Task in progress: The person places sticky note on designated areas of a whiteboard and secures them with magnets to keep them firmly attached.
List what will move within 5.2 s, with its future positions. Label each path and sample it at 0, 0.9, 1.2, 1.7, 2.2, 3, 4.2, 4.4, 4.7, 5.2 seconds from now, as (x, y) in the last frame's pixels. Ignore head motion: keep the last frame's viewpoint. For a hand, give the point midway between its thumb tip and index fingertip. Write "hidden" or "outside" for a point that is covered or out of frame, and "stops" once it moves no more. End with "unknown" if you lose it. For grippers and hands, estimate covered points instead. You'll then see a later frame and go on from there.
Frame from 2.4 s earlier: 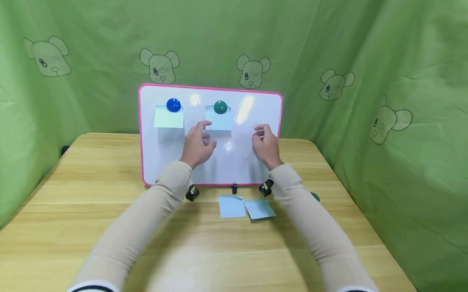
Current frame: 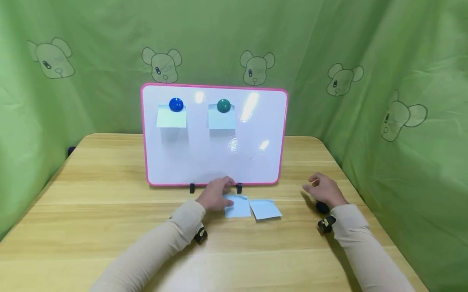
light blue sticky note: (238, 206) (237, 205) (237, 203) (236, 202) (237, 196) (244, 180) (250, 159) (252, 156) (254, 152) (257, 145)
round green magnet: hidden (319, 195) (318, 195) (317, 197) (314, 195) (308, 180) (297, 156) (296, 153) (294, 148) (292, 142)
left hand: (246, 193) (244, 204) (243, 201) (241, 197) (242, 192) (248, 178) (254, 159) (255, 156) (257, 151) (262, 144)
right hand: (316, 184) (323, 194) (324, 195) (323, 191) (323, 188) (318, 175) (309, 154) (308, 150) (307, 145) (305, 140)

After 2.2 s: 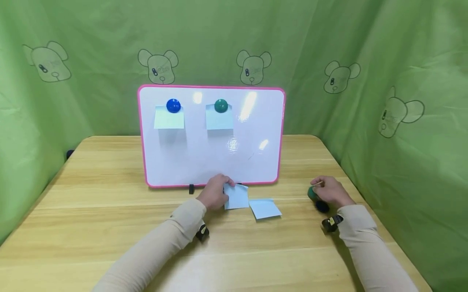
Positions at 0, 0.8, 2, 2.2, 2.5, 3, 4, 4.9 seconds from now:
light blue sticky note: (236, 196) (242, 180) (248, 159) (250, 156) (252, 152) (255, 145) (259, 132) (260, 126)
round green magnet: (313, 193) (307, 178) (295, 154) (294, 151) (292, 146) (289, 140) (278, 129) (267, 118)
left hand: (241, 192) (247, 177) (252, 159) (253, 155) (255, 151) (260, 143) (265, 132) (265, 126)
right hand: (322, 186) (317, 173) (307, 152) (306, 148) (305, 144) (303, 138) (292, 127) (283, 118)

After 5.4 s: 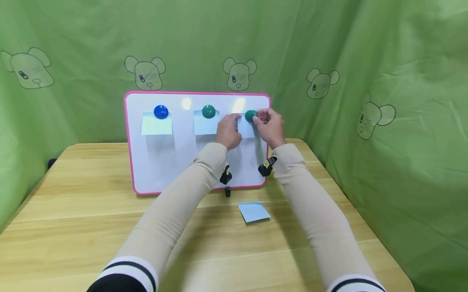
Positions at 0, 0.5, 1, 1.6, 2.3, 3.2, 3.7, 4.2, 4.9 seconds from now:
left hand: (251, 126) (252, 125) (253, 126) (253, 126) (255, 131) (260, 160) (259, 179) (259, 190) (261, 206)
right hand: (267, 116) (267, 112) (267, 113) (267, 115) (273, 119) (299, 141) (307, 160) (308, 180) (306, 195)

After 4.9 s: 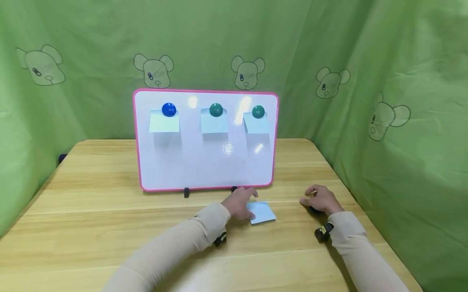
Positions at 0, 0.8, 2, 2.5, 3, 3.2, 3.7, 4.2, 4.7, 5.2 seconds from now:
light blue sticky note: (261, 213) (261, 214) (258, 198) (252, 190) (245, 185) (237, 182) (229, 174) (215, 170) (201, 167) (187, 166)
round blue magnet: (314, 210) (313, 208) (305, 200) (306, 198) (304, 192) (303, 187) (295, 175) (277, 166) (258, 160) (231, 159)
left hand: (267, 207) (266, 212) (262, 195) (258, 186) (252, 179) (248, 176) (237, 170) (224, 168) (209, 165) (195, 164)
right hand: (314, 197) (319, 196) (316, 191) (317, 190) (316, 188) (316, 183) (310, 171) (291, 161) (272, 157) (244, 156)

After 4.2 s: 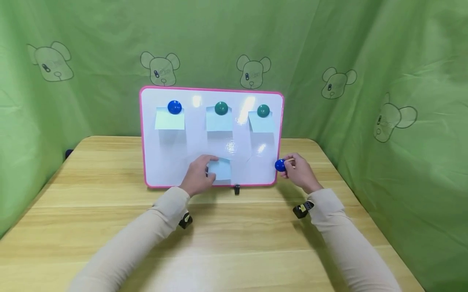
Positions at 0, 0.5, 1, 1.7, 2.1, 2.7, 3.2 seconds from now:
light blue sticky note: (219, 169) (205, 165) (191, 164) (178, 162) (174, 161) (173, 162) hidden
round blue magnet: (281, 165) (262, 160) (235, 158) (205, 156) (185, 156) (174, 149) hidden
left hand: (228, 167) (213, 164) (199, 162) (185, 160) (181, 159) (179, 159) unknown
right hand: (295, 160) (276, 156) (248, 155) (219, 157) (201, 157) (191, 149) unknown

